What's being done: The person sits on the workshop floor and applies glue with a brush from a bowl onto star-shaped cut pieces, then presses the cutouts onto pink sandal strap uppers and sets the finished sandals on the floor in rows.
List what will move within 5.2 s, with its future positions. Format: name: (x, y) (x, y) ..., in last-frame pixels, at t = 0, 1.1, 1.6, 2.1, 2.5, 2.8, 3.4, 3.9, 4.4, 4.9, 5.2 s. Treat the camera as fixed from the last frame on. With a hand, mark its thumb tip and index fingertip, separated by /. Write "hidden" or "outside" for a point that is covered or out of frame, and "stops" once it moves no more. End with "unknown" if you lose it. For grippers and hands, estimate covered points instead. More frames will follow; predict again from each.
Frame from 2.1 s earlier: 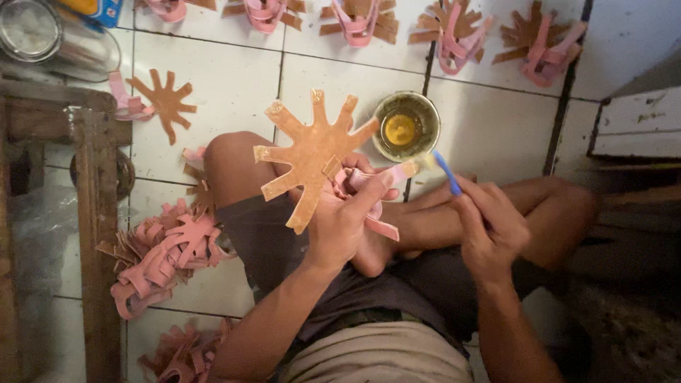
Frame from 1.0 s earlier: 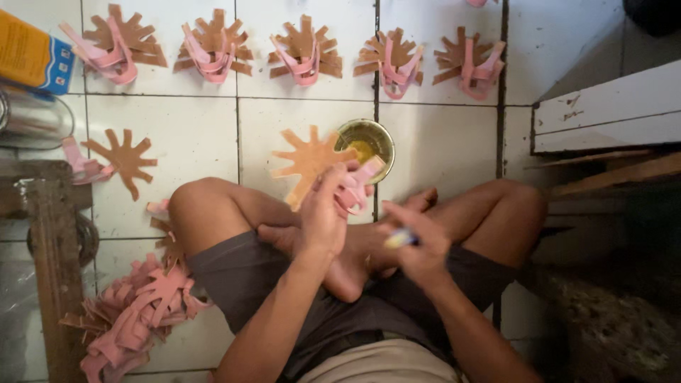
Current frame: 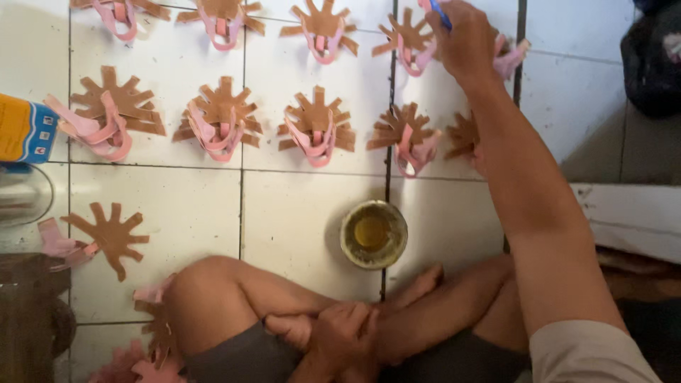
blue toothbrush glue brush: (441, 14) (431, 204) (427, 231) (408, 219) (409, 220) (411, 220) (405, 217) (390, 239) (353, 313) (336, 322) (357, 311)
pink sandal upper with tan star-shaped cutout: (155, 309) (155, 309) (155, 309) (155, 309) (155, 309) (151, 313) (152, 312) (240, 357) (294, 379) outside (316, 369)
left hand: (374, 312)/(365, 318) (375, 308)/(370, 304) (334, 317)/(332, 309) (169, 336)/(147, 323) (174, 313)/(180, 302) (172, 317)/(168, 300) (160, 298)/(164, 280) (175, 347)/(179, 325) (257, 338)/(260, 326) (267, 328)/(267, 310) (198, 352)/(207, 330)
right hand: (420, 5)/(432, 7) (415, 196)/(416, 196) (410, 231)/(412, 240) (413, 228)/(402, 223) (413, 230)/(403, 226) (416, 231)/(404, 228) (410, 230)/(401, 231) (382, 256)/(376, 246) (339, 343)/(325, 310) (326, 349)/(325, 343) (343, 345)/(346, 341)

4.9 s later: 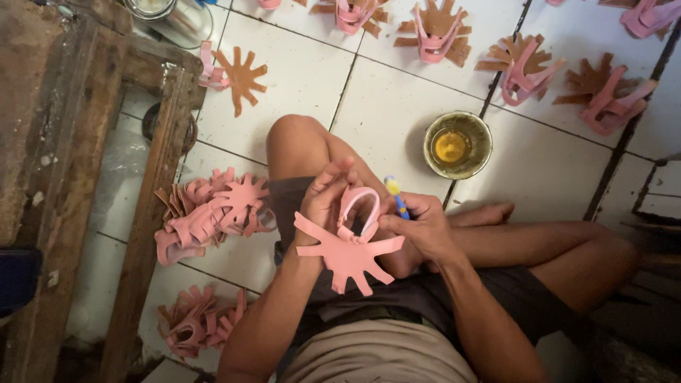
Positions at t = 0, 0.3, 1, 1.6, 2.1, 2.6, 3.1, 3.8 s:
blue toothbrush glue brush: (399, 200) (426, 187) (461, 189) (542, 199) (528, 207) (474, 191) (479, 185) (469, 212)
pink sandal upper with tan star-shaped cutout: (351, 238) (374, 219) (388, 217) (447, 202) (415, 224) (409, 242) (411, 245) (420, 244)
left hand: (342, 178)/(347, 162) (293, 156)/(303, 147) (398, 221)/(387, 216) (397, 204)/(401, 186) (404, 202)/(416, 175) (413, 216)/(429, 187) (418, 223)/(432, 195) (406, 235)/(431, 211)
right hand: (383, 219)/(382, 215) (403, 212)/(406, 211) (438, 201)/(439, 199) (482, 201)/(485, 202) (527, 218)/(511, 195) (489, 221)/(489, 199) (501, 216)/(505, 195) (491, 233)/(492, 212)

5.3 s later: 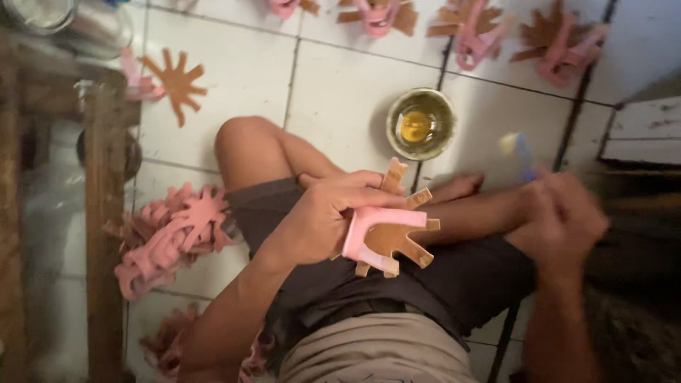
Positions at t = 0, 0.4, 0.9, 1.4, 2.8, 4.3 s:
blue toothbrush glue brush: (524, 160) (444, 175) (439, 172) (457, 191) (463, 191) (462, 191)
pink sandal upper with tan star-shaped cutout: (388, 229) (395, 242) (398, 247) (395, 233) (391, 228) (379, 232)
left hand: (387, 238)/(408, 199) (386, 236)/(409, 207) (389, 247)/(416, 210) (392, 226)/(408, 203) (386, 216)/(407, 209) (393, 230)/(403, 189)
right hand: (536, 181)/(534, 170) (465, 196)/(463, 176) (473, 195)/(472, 176) (481, 208)/(482, 187) (487, 209)/(485, 190) (481, 210)/(476, 189)

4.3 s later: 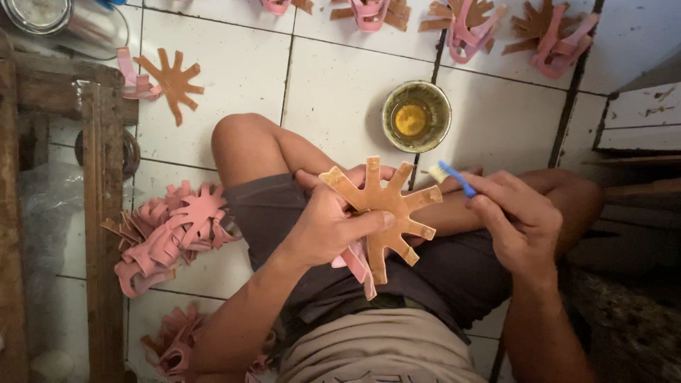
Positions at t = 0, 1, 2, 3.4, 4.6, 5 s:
blue toothbrush glue brush: (456, 179) (442, 178) (499, 150) (477, 173) (503, 169) (444, 165)
pink sandal upper with tan star-shaped cutout: (375, 221) (373, 221) (368, 210) (361, 187) (367, 191) (359, 190)
left hand: (388, 218)/(398, 179) (381, 210)/(396, 180) (373, 197)/(386, 171) (372, 180)/(378, 171) (373, 182)/(376, 144) (364, 182)/(370, 146)
right hand: (475, 197)/(470, 176) (462, 199)/(459, 179) (508, 175)/(506, 157) (487, 193)/(482, 174) (509, 192)/(505, 175) (468, 189)/(463, 172)

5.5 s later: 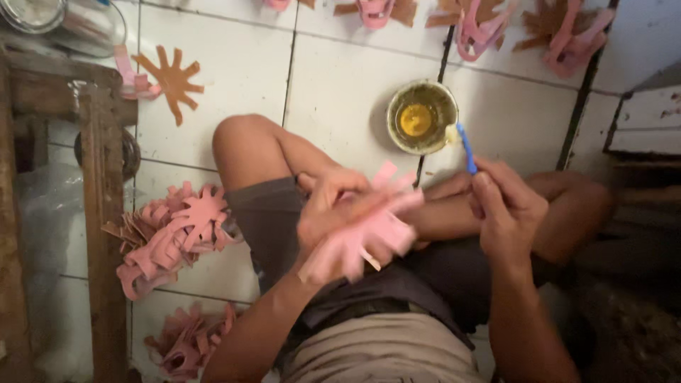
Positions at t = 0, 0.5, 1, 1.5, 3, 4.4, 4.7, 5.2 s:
blue toothbrush glue brush: (466, 150) (452, 180) (434, 168) (426, 119) (492, 143) (492, 157) (446, 173) (616, 172)
pink sandal upper with tan star-shaped cutout: (362, 229) (339, 196) (348, 198) (342, 181) (356, 172) (344, 160) (352, 168) (341, 147)
left hand: (374, 206)/(382, 183) (358, 192)/(366, 173) (366, 197)/(376, 196) (351, 172)/(362, 173) (367, 181)/(379, 169) (383, 176)/(377, 168) (389, 189)/(384, 178) (355, 154)/(364, 153)
right hand: (480, 176)/(475, 161) (471, 202)/(466, 182) (458, 189)/(456, 172) (435, 131)/(438, 128) (500, 169)/(497, 157) (501, 181)/(496, 167) (465, 194)/(460, 179) (608, 188)/(597, 176)

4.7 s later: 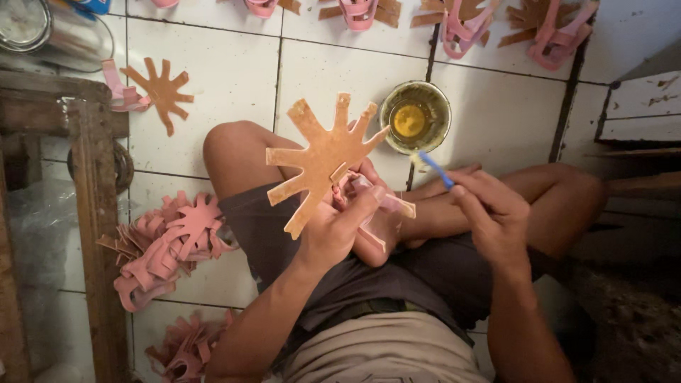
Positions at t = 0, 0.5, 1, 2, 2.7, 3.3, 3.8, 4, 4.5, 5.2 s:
blue toothbrush glue brush: (436, 170) (604, 162) (386, 197) outside (440, 34) (470, 115) (461, 112) (462, 118) (437, 125) (421, 167)
pink sandal upper with tan star-shaped cutout: (340, 170) (331, 150) (382, 139) outside hidden hidden hidden hidden hidden hidden
pink sandal upper with tan star-shaped cutout: (150, 93) (150, 93) (150, 93) (150, 93) (150, 93) (150, 93) (150, 93) (147, 96) (238, 104) (375, 207)
left hand: (378, 189)/(374, 179) (346, 156)/(355, 154) (378, 137)/(403, 141) (391, 116)/(399, 104) (397, 118)/(403, 114) (360, 133)/(356, 145) (143, 118)/(140, 107) (102, 78)/(106, 71) (197, 100)/(204, 101) (370, 215)/(372, 186)
right hand: (456, 190)/(450, 176) (596, 178)/(586, 167) (395, 203)/(394, 179) outside (419, 36)/(422, 40) (449, 118)/(445, 125) (441, 115)/(439, 128) (440, 118)/(440, 129) (417, 132)/(415, 140) (398, 186)/(396, 186)

